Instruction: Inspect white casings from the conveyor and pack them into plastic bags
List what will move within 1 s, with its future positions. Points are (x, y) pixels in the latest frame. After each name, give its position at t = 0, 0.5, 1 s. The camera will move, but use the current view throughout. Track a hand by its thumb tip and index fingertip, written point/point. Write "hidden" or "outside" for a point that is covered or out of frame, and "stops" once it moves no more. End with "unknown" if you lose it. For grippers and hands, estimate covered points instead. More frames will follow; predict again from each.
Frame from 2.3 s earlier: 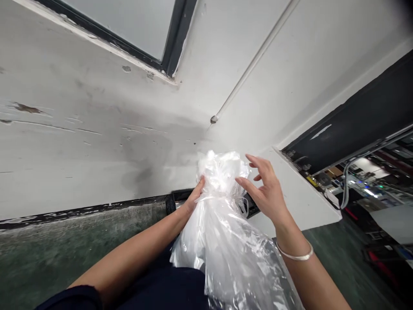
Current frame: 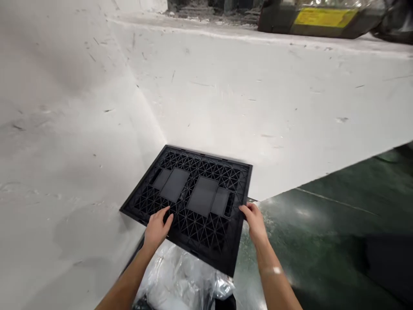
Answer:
black folding plastic crate: (190, 202) (229, 227) (230, 307)
left hand: (170, 212)/(167, 205) (172, 194)/(167, 192) (77, 285)/(71, 267)

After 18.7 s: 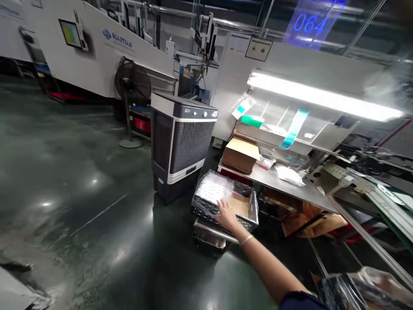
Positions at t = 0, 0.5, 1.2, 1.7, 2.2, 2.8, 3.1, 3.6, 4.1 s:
brown cardboard sheet: (244, 147) (243, 140) (245, 137) (152, 245) hidden hidden hidden hidden hidden
right hand: (215, 214)/(216, 199) (243, 154)/(247, 147) (235, 155)/(230, 154) (176, 173)/(173, 157) unknown

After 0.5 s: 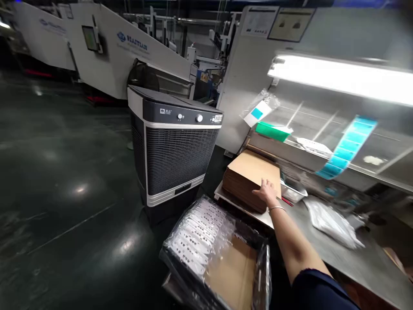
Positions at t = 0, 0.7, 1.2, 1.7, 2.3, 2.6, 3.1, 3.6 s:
brown cardboard sheet: (256, 171) (253, 181) hidden hidden hidden hidden hidden hidden
right hand: (256, 192)/(264, 180) (234, 204)/(226, 197) outside/(40, 228) unknown

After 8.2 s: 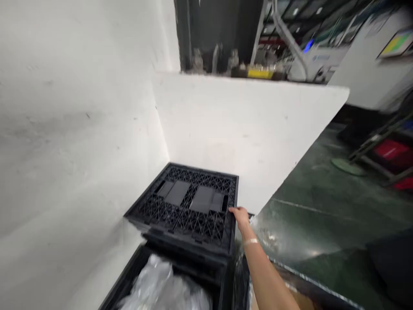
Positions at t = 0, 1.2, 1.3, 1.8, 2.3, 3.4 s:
black folding plastic crate: (187, 202) hidden hidden hidden outside outside

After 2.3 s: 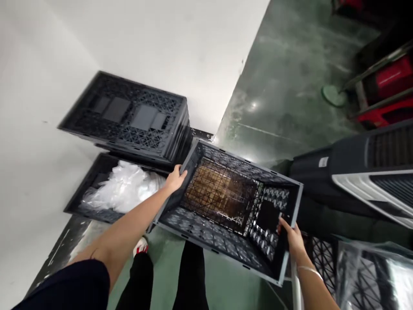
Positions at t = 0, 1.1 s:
black folding plastic crate: (229, 209) (212, 187)
left hand: (185, 172)/(181, 167) (182, 179)/(185, 179)

